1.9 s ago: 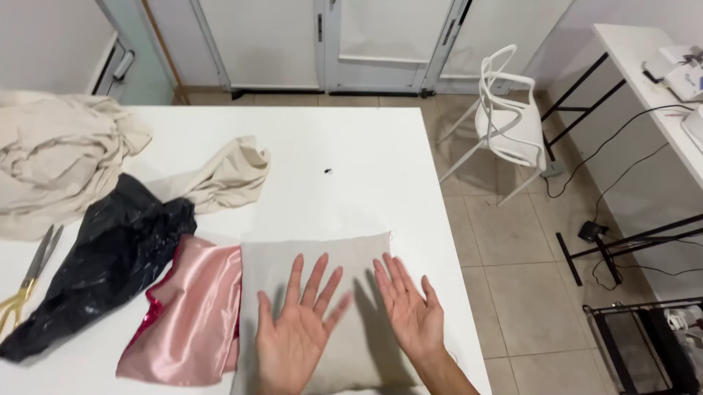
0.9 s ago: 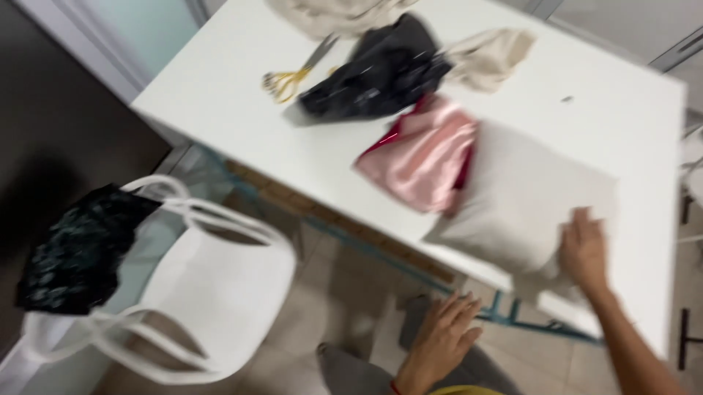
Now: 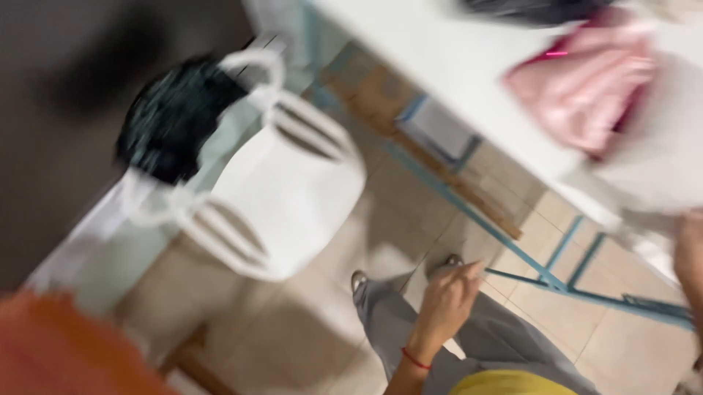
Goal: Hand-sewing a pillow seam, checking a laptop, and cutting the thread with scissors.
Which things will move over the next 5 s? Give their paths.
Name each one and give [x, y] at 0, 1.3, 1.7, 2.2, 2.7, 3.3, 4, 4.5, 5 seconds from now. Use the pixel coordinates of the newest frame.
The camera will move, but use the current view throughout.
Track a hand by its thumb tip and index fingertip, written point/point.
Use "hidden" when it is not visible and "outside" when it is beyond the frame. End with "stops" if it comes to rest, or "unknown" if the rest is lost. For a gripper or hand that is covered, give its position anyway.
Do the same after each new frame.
light grey pillow: [662, 148] outside outside outside stops
left hand: [479, 277]/[485, 264] outside outside outside outside outside outside outside outside
right hand: [696, 225]/[688, 241] outside outside outside outside outside outside outside outside

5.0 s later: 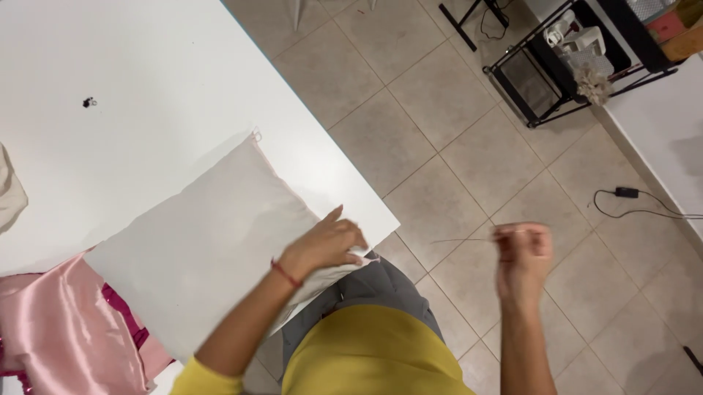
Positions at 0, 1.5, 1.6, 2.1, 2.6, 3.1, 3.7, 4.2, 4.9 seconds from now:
light grey pillow: [225, 247] [237, 298] [233, 300] [222, 304] [222, 310] [222, 310] [210, 315] [216, 315] [214, 309]
sewing needle with pink thread: [485, 239] [166, 278] [146, 288] [200, 276] [342, 59] [260, 176] [157, 324] [160, 315] [173, 300]
left hand: [363, 269]/[363, 257] [173, 302]/[165, 304] [174, 312]/[162, 313] [144, 304]/[137, 302] [160, 314]/[148, 313] [151, 301]/[136, 306] [154, 307]/[142, 318] [166, 326]/[114, 321] [144, 333]/[139, 324]
right hand: [510, 226]/[514, 231] [225, 273]/[226, 268] [166, 297]/[172, 291] [212, 329]/[203, 312] [373, 12]/[386, 31] [196, 330]/[198, 338] [160, 336]/[170, 328] [168, 308]/[188, 312] [184, 299]/[195, 297]

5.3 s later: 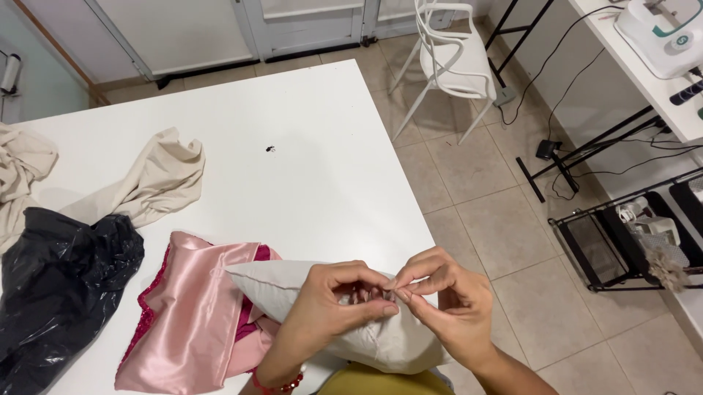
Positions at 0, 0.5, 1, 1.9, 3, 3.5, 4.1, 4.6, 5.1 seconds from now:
light grey pillow: [354, 320] [355, 315] [356, 316] [363, 312] [357, 314] [360, 312] [360, 307] [374, 309] [370, 306]
sewing needle with pink thread: [393, 291] [391, 292] [399, 296] [421, 314] [402, 297] [404, 294] [402, 289] [409, 301] [417, 317]
left hand: [399, 312]/[397, 289] [404, 308]/[402, 285] [397, 296]/[392, 295] [403, 323]/[385, 323] [394, 313]/[386, 320] [396, 307]/[392, 310] [391, 302]/[392, 312] [392, 284]/[384, 294] [379, 287]/[372, 292]
right hand: [398, 292]/[417, 298] [402, 298]/[420, 303] [400, 306]/[412, 307] [436, 329]/[434, 316] [427, 306]/[410, 297] [419, 300]/[411, 294] [400, 311]/[399, 297] outside/[400, 389] [494, 310]/[473, 288]

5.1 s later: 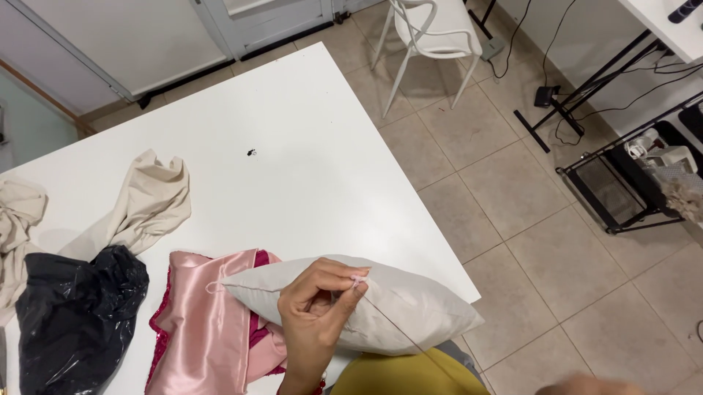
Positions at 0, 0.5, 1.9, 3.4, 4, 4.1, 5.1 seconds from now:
sewing needle with pink thread: [390, 320] [370, 284] [379, 273] [422, 317] [374, 284] [373, 285] [381, 272]
left hand: [364, 285]/[356, 292] [363, 291]/[355, 297] [368, 281]/[370, 280] [369, 281]/[362, 287] [365, 288]/[356, 291] [366, 288]/[358, 289] [367, 274]/[369, 275]
right hand: [470, 300]/[443, 281] [392, 276]/[380, 276] [366, 298]/[367, 280] [445, 326]/[446, 323] [388, 280]/[385, 278] [390, 280]/[386, 276] [391, 298]/[376, 293]

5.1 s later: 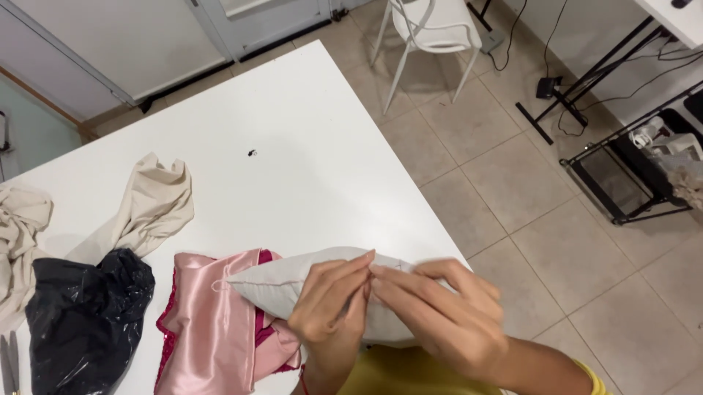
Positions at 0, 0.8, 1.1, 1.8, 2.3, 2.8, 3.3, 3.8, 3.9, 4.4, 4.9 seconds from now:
sewing needle with pink thread: [384, 268] [386, 278] [381, 277] [381, 277] [393, 294] [406, 311] [380, 280] [381, 283] [377, 284] [392, 277] [409, 271]
right hand: [395, 294]/[379, 289] [401, 279]/[394, 270] [399, 273]/[388, 269] [397, 275]/[386, 267] [377, 277]/[367, 279] outside [397, 278]/[391, 273] [392, 280]/[388, 276] [391, 280]/[381, 272] [366, 284]/[365, 273] [440, 279]/[436, 275]

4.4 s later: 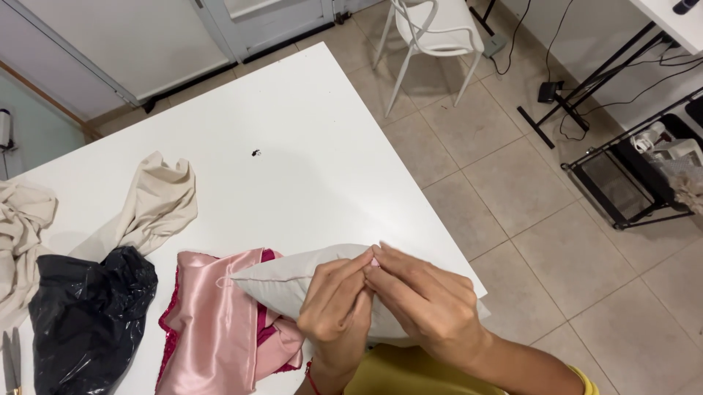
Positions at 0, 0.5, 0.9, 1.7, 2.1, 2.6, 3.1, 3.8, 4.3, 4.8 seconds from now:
sewing needle with pink thread: [396, 271] [413, 265] [388, 268] [391, 298] [462, 317] [433, 285] [390, 270] [390, 270] [381, 272] [376, 314]
left hand: [360, 264]/[373, 262] [378, 268]/[374, 271] [377, 271]/[374, 274] [376, 270]/[372, 275] [376, 271]/[375, 274] [376, 273]/[372, 276] [378, 276]/[374, 272] [381, 277]/[377, 277] [365, 283]/[378, 280] [376, 276]/[372, 273]
right hand: [370, 277]/[369, 266] [443, 274]/[439, 268] [399, 271]/[389, 272] [403, 319]/[384, 318] [520, 390]/[540, 386] [478, 320]/[452, 312] [409, 270]/[398, 261] [408, 261]/[399, 260] [370, 301]/[367, 284] outside/[364, 383]

